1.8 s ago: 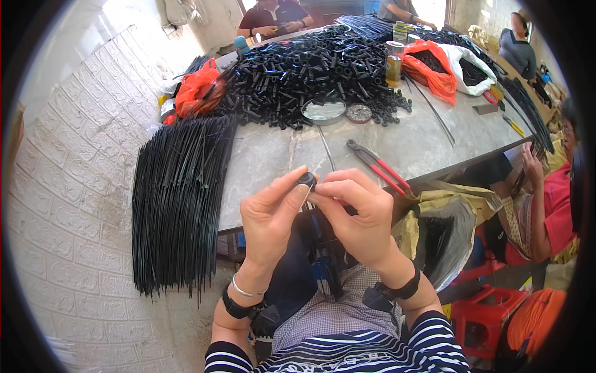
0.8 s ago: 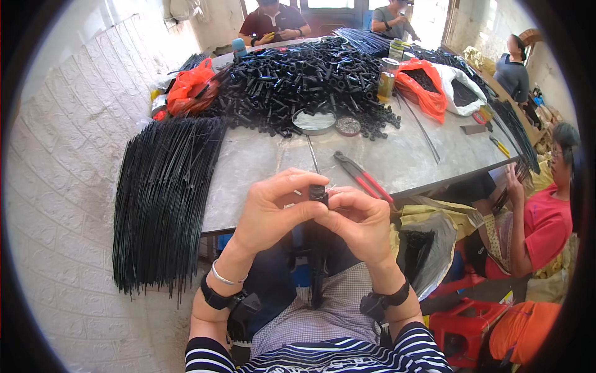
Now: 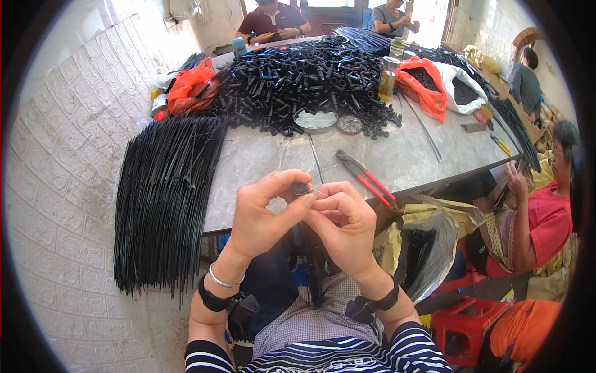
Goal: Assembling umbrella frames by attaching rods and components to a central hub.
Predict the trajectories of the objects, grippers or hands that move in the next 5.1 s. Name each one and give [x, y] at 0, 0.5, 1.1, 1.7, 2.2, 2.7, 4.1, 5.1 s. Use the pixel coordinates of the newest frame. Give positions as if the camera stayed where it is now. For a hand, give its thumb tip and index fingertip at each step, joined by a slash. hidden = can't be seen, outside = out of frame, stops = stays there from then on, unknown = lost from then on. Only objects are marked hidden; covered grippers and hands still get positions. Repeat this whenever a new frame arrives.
black umbrella frame with round hub: [306, 228] [306, 229] [301, 227] [311, 222] [327, 227] [313, 256] [300, 234] [303, 241]
red-handled pliers: [364, 175] [364, 175] [364, 175] [364, 175] [364, 175] [364, 175] [336, 259] [337, 268]
left hand: [305, 200]/[304, 178] [304, 200]/[303, 172] [302, 201]/[299, 165] [303, 185]/[330, 143] [325, 233]/[331, 187] [313, 260]/[325, 231] [291, 219]/[312, 223] [296, 230]/[317, 233]
right hand: [305, 211]/[310, 205] [300, 209]/[309, 207] [300, 237]/[293, 228] [335, 227]/[344, 199] [337, 253]/[346, 215] [330, 253]/[324, 261] [341, 293]/[343, 275] [342, 290]/[350, 271]

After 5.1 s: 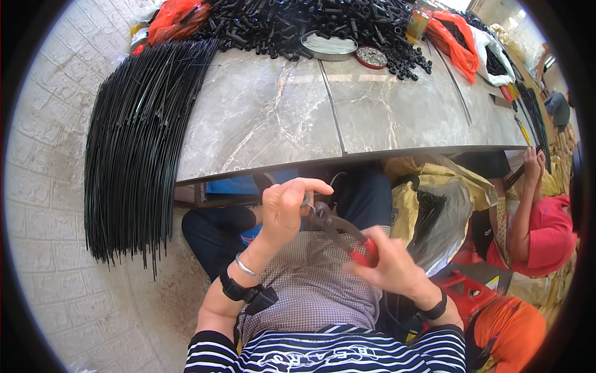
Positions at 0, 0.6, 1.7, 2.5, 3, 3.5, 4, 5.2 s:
black umbrella frame with round hub: [305, 200] [304, 195] [307, 199] [307, 201] [280, 165] [281, 155] [300, 159] [289, 176]
red-handled pliers: [346, 236] [349, 234] [350, 235] [349, 237] [359, 221] [385, 106] [388, 111] [388, 111]
left hand: [298, 183]/[325, 189] [297, 177]/[323, 187] [299, 176]/[328, 197] [300, 180]/[327, 198] [257, 161]/[292, 143] [273, 162]/[294, 150] [294, 165]/[318, 152] [283, 185]/[300, 167]
right hand: [349, 264]/[360, 241] [356, 263]/[369, 238] [362, 268]/[353, 231] [360, 267]/[354, 237] [368, 249]/[363, 225] [394, 129]/[397, 108] [380, 65]/[380, 63] [382, 49]/[379, 51]

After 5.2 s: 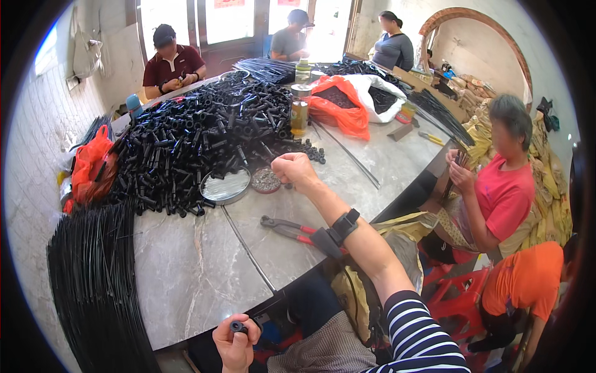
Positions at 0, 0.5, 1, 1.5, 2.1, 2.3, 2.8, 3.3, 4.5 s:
black umbrella frame with round hub: [238, 327] [245, 347] [236, 346] [234, 342] [235, 343] [234, 344] [237, 342] [242, 343] [226, 346]
red-handled pliers: [292, 230] [292, 230] [292, 230] [292, 230] [292, 230] [292, 230] [292, 230] [292, 230] [294, 259]
left hand: [237, 338]/[244, 315] [248, 355]/[251, 332] [234, 347]/[235, 330] [240, 350]/[235, 324] [242, 350]/[235, 326] [241, 352]/[235, 326] [243, 350]/[237, 326] [248, 349]/[239, 326] [202, 337]/[241, 332]
right hand: [273, 163]/[272, 166] [289, 206]/[287, 208] [268, 293]/[261, 292] [249, 340]/[240, 338] [247, 338]/[239, 337] [248, 338]/[238, 337] [250, 338]/[240, 337] [252, 344]/[246, 340] [304, 268]/[306, 268]

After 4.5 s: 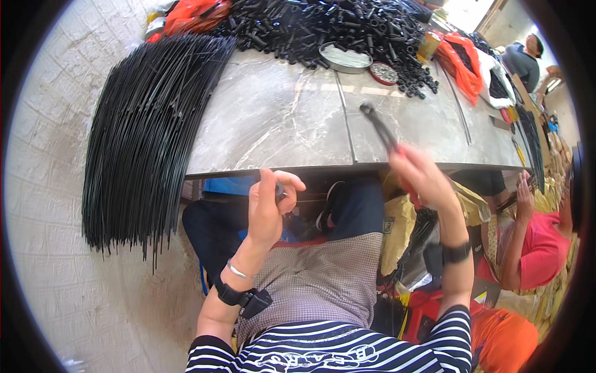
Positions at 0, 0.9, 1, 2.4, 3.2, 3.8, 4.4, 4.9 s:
black umbrella frame with round hub: [279, 194] [288, 210] [288, 210] [292, 205] [280, 214] [276, 215] [327, 252] [420, 270]
red-handled pliers: [391, 145] [335, 247] [335, 247] [335, 239] [415, 126] [426, 139] stops
left hand: [263, 170]/[301, 188] [273, 179]/[314, 200] [274, 180]/[314, 201] [275, 174]/[317, 189] [264, 192]/[302, 199] [258, 191]/[298, 203] [351, 265]/[361, 236] [315, 261]/[341, 231]
right hand: [394, 159]/[392, 163] [358, 252]/[341, 261] [358, 253]/[343, 263] [347, 261]/[339, 245] [409, 142]/[422, 129] [357, 139]/[364, 112] [315, 258]/[321, 231] [432, 286]/[429, 266]

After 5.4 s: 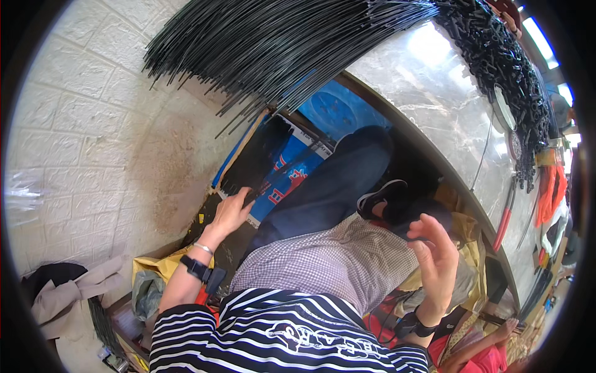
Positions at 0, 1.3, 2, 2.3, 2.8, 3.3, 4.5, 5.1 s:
left hand: [252, 203]/[249, 190] [248, 232]/[246, 226] [208, 221]/[210, 223] [203, 214]/[211, 226] [221, 211]/[226, 222] [279, 199]/[267, 204] [320, 50]/[309, 38] [318, 49]/[305, 39]
right hand: [414, 245]/[424, 216] [409, 251]/[410, 236] [399, 252]/[402, 239] [398, 253]/[400, 241] [399, 254]/[402, 242] [396, 248]/[399, 236] [405, 217]/[406, 199] [404, 207]/[406, 190]

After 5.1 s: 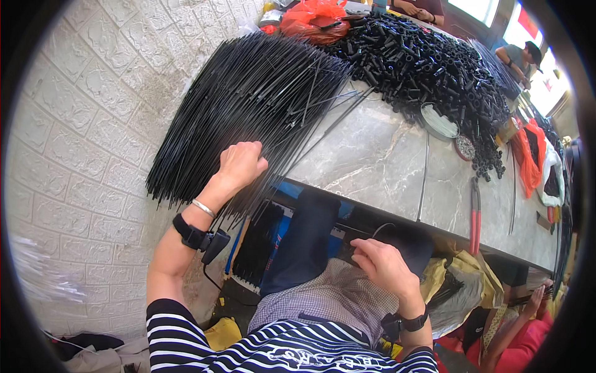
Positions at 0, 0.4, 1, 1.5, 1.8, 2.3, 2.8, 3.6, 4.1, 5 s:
handful of thin black umbrella ribs: [272, 160] [273, 161] [282, 174] [284, 177] [284, 178] [286, 178] [291, 177] [294, 179] [298, 179] [300, 174]
left hand: [263, 158]/[252, 154] [266, 160]/[264, 149] [275, 173]/[278, 161] [281, 174]/[286, 169] [279, 173]/[284, 167] [285, 175]/[284, 167] [287, 173]/[289, 170] [289, 173]/[290, 170] [290, 169]/[292, 169] [299, 161]/[298, 162]
right hand: [358, 258]/[357, 244] [332, 214]/[326, 201] [293, 189]/[289, 201] [276, 184]/[277, 188] [275, 184]/[277, 184] [280, 184]/[282, 184] [286, 186]/[287, 187] [291, 189]/[288, 186] [301, 183]/[292, 183] [293, 170]/[289, 183]

